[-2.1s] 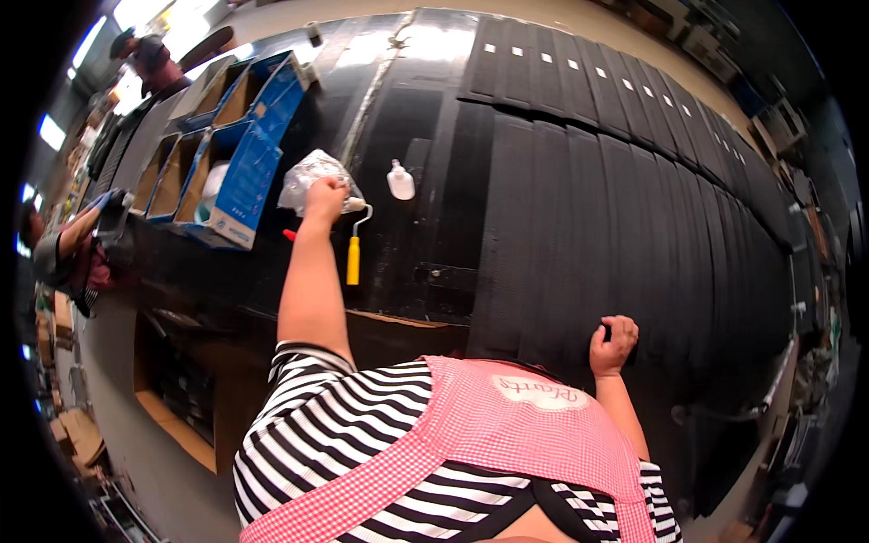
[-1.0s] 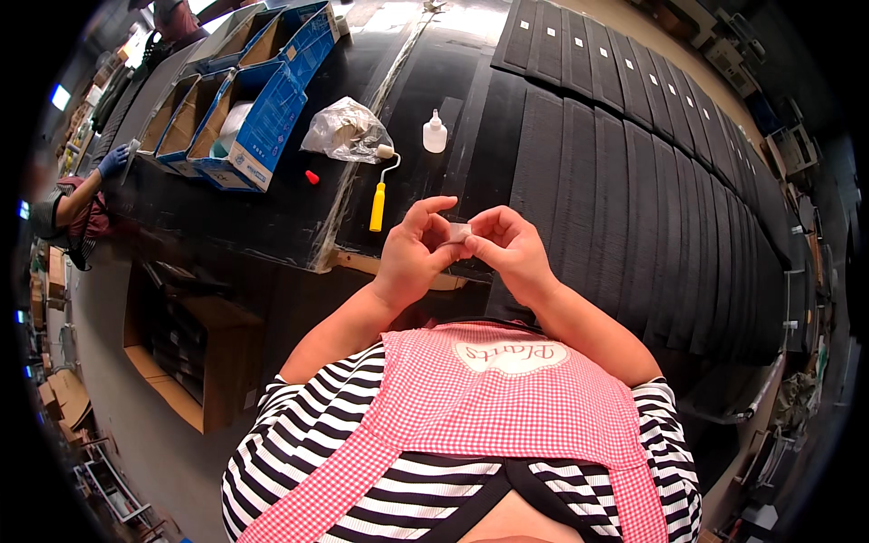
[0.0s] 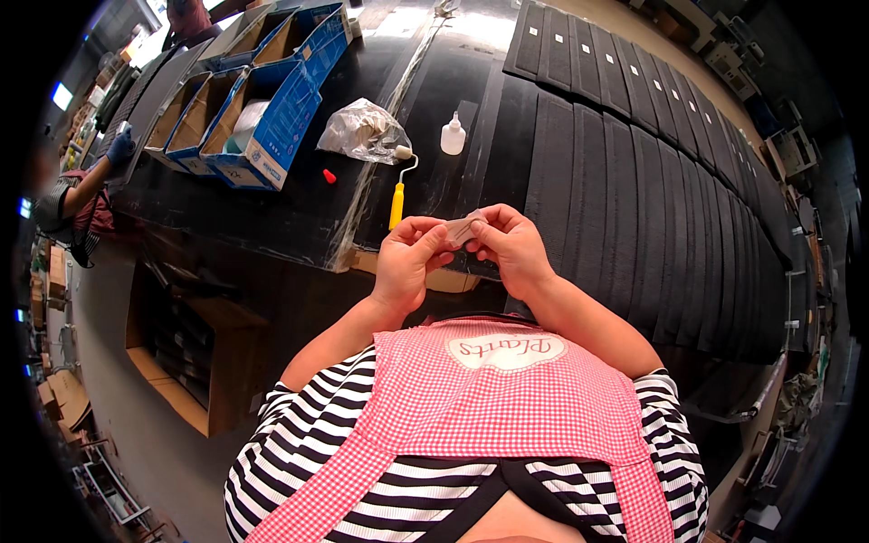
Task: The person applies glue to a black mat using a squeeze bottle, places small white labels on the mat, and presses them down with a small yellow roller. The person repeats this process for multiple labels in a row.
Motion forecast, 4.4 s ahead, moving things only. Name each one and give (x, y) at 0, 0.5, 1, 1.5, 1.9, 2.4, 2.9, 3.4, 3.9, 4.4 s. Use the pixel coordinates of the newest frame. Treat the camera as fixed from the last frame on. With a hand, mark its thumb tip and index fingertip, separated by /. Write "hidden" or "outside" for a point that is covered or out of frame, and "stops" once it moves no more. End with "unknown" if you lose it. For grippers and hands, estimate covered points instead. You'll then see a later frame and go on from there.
stack of small white labels: (463, 229) (466, 219) (467, 220) (465, 220) (496, 228) (515, 236) (513, 238) (486, 231) (490, 239) (496, 237)
left hand: (438, 228)/(439, 224) (445, 234)/(441, 228) (462, 242)/(450, 213) (457, 228)/(456, 217) (414, 172)/(413, 161) (371, 134)/(364, 134) (396, 154)/(388, 158) (488, 261)/(479, 255) (485, 254)/(478, 239) (483, 257)/(494, 248)
right hand: (474, 222)/(472, 220) (485, 215)/(467, 204) (476, 219)/(468, 209) (466, 220)/(462, 208) (501, 226)/(501, 224) (520, 234)/(519, 234) (519, 236)/(517, 235) (490, 244)/(486, 243) (495, 244)/(492, 223) (503, 234)/(496, 219)

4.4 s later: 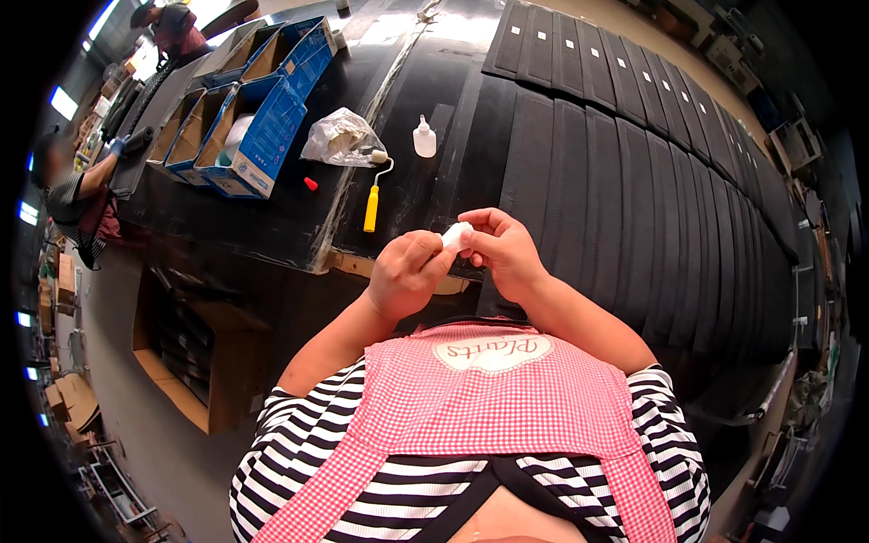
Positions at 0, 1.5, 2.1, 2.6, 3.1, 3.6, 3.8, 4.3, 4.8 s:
white squeeze glue bottle: (424, 140) (435, 145) (601, 243) (592, 195) (557, 169) (557, 159) (558, 159) (556, 165) (562, 167)
small yellow-handled roller: (373, 193) (370, 189) (436, 198) (458, 183) stops
stack of small white labels: (458, 236) (353, 229) (409, 201) (428, 191) stops
left hand: (445, 257)/(452, 247) (370, 241)/(370, 231) (427, 227)/(423, 204) (447, 210)/(442, 191) stops
right hand: (464, 233)/(460, 219) (431, 154)/(433, 148) (602, 249)/(599, 248) (586, 190)/(573, 196) (536, 174)/(545, 176) (544, 160)/(543, 167) (543, 161)/(544, 167) (541, 170)/(543, 174) (547, 171)/(547, 176)

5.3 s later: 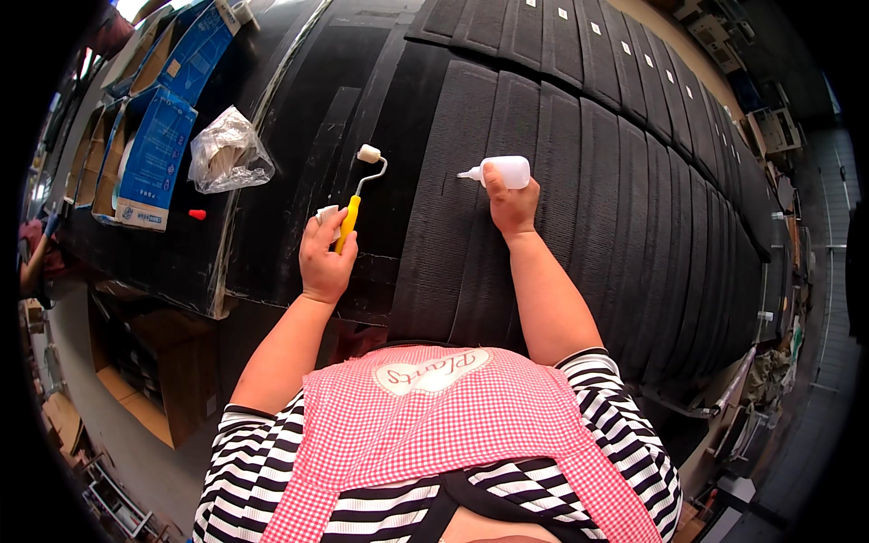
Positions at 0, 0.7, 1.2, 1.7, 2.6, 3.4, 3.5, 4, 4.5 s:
white squeeze glue bottle: (502, 172) (501, 187) (495, 189) (495, 169) (496, 175) (530, 159) (528, 146) (536, 138) (541, 140)
stack of small white labels: (327, 213) (327, 212) (326, 212) (327, 211) (327, 211) (326, 210) (327, 210) (327, 209) (396, 250)
left hand: (351, 235)/(345, 210) (350, 234)/(344, 210) (349, 235)/(344, 210) (350, 234)/(344, 210) (350, 234)/(345, 209) (350, 233)/(343, 209) (349, 233)/(344, 210) (352, 233)/(345, 209) (399, 254)/(407, 224)
right hand: (486, 166)/(488, 169) (483, 183)/(483, 186) (478, 184)/(480, 187) (477, 162)/(481, 166) (479, 168)/(482, 173) (545, 149)/(525, 174) (541, 135)/(524, 159) (565, 156)/(528, 146) (425, 241)/(428, 235)

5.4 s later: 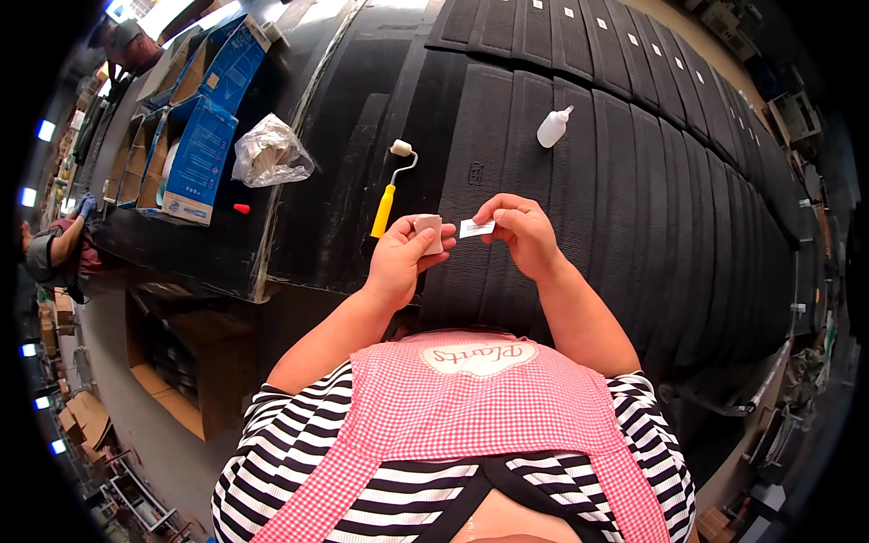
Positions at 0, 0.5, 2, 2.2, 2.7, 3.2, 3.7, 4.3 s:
small yellow-handled roller: (388, 193) (388, 193) (388, 193) (392, 192) (474, 220) (481, 216) (488, 196) (480, 199)
stack of small white labels: (429, 233) (448, 224) (458, 199) (404, 209) (462, 226) (457, 257) (465, 262) (463, 262)
single white printed label: (477, 228) (477, 205) (475, 173) stops
left hand: (430, 227)/(435, 219) (448, 230)/(455, 223) (451, 201)/(459, 195) (401, 210)/(402, 207) (461, 221)/(471, 218) (454, 261)/(463, 255) stops
right hand: (490, 221)/(481, 215) (484, 196)/(479, 193) (480, 162)/(482, 156) (449, 214)/(448, 208) (460, 247)/(486, 205) (479, 233)/(487, 202) (485, 208)/(492, 182) (480, 211)/(487, 184)

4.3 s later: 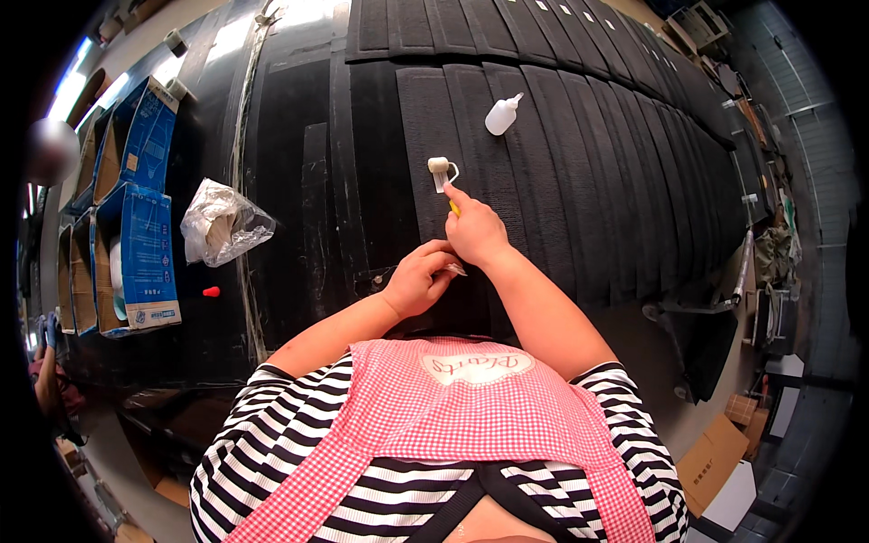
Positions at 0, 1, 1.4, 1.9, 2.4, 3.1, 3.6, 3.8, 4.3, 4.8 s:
white squeeze glue bottle: (502, 115) (502, 115) (502, 115) (502, 115) (502, 115) (499, 117) (535, 157) (517, 150) stops
small yellow-handled roller: (454, 205) (460, 234) (469, 235) (454, 205) (489, 225) (414, 260) stops
stack of small white labels: (455, 269) (450, 273) (455, 274) (456, 276) (452, 265) (424, 272) stops
left hand: (449, 275)/(457, 267) (446, 278)/(455, 270) (447, 278)/(456, 271) (449, 280)/(456, 273) (449, 272)/(457, 264) (430, 277)/(436, 273) stops
right hand: (453, 215)/(449, 187) (459, 244)/(455, 215) (465, 243)/(461, 215) (453, 212)/(448, 188) (482, 238)/(491, 229) (487, 131)/(515, 118) (538, 151)/(529, 149) (508, 150)/(512, 149) (505, 138)/(504, 142) (507, 141)/(504, 148)

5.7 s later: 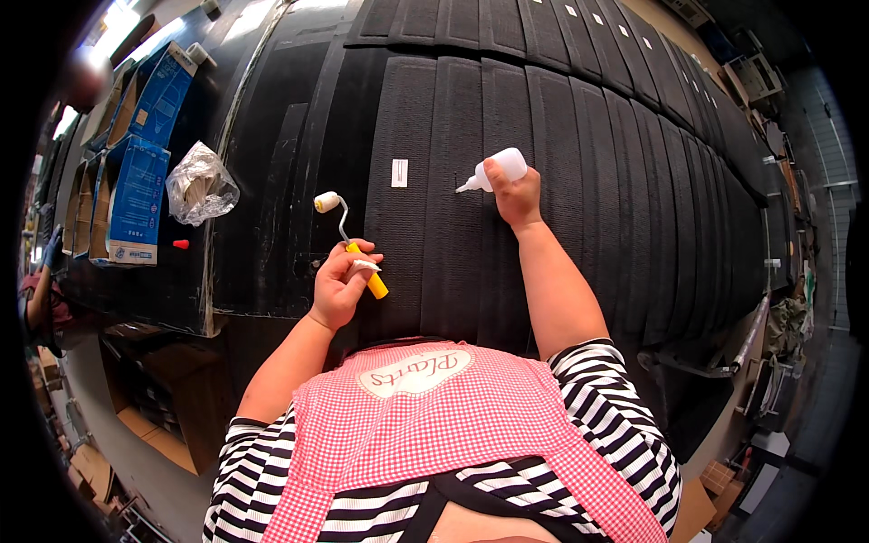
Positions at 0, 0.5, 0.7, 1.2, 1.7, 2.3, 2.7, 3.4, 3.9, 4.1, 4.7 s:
white squeeze glue bottle: (498, 170) (514, 163) (515, 162) (513, 172) (503, 179) (508, 163) (511, 162) (508, 171) (515, 148) (524, 116) (535, 114)
right hand: (487, 162)/(486, 168) (503, 153)/(502, 158) (504, 151)/(504, 157) (501, 161)/(501, 166) (490, 171)/(491, 175) (496, 152)/(495, 159) (498, 150)/(498, 156) (494, 160)/(498, 164) (533, 133)/(508, 150) (534, 108)/(518, 127) (552, 122)/(517, 125)

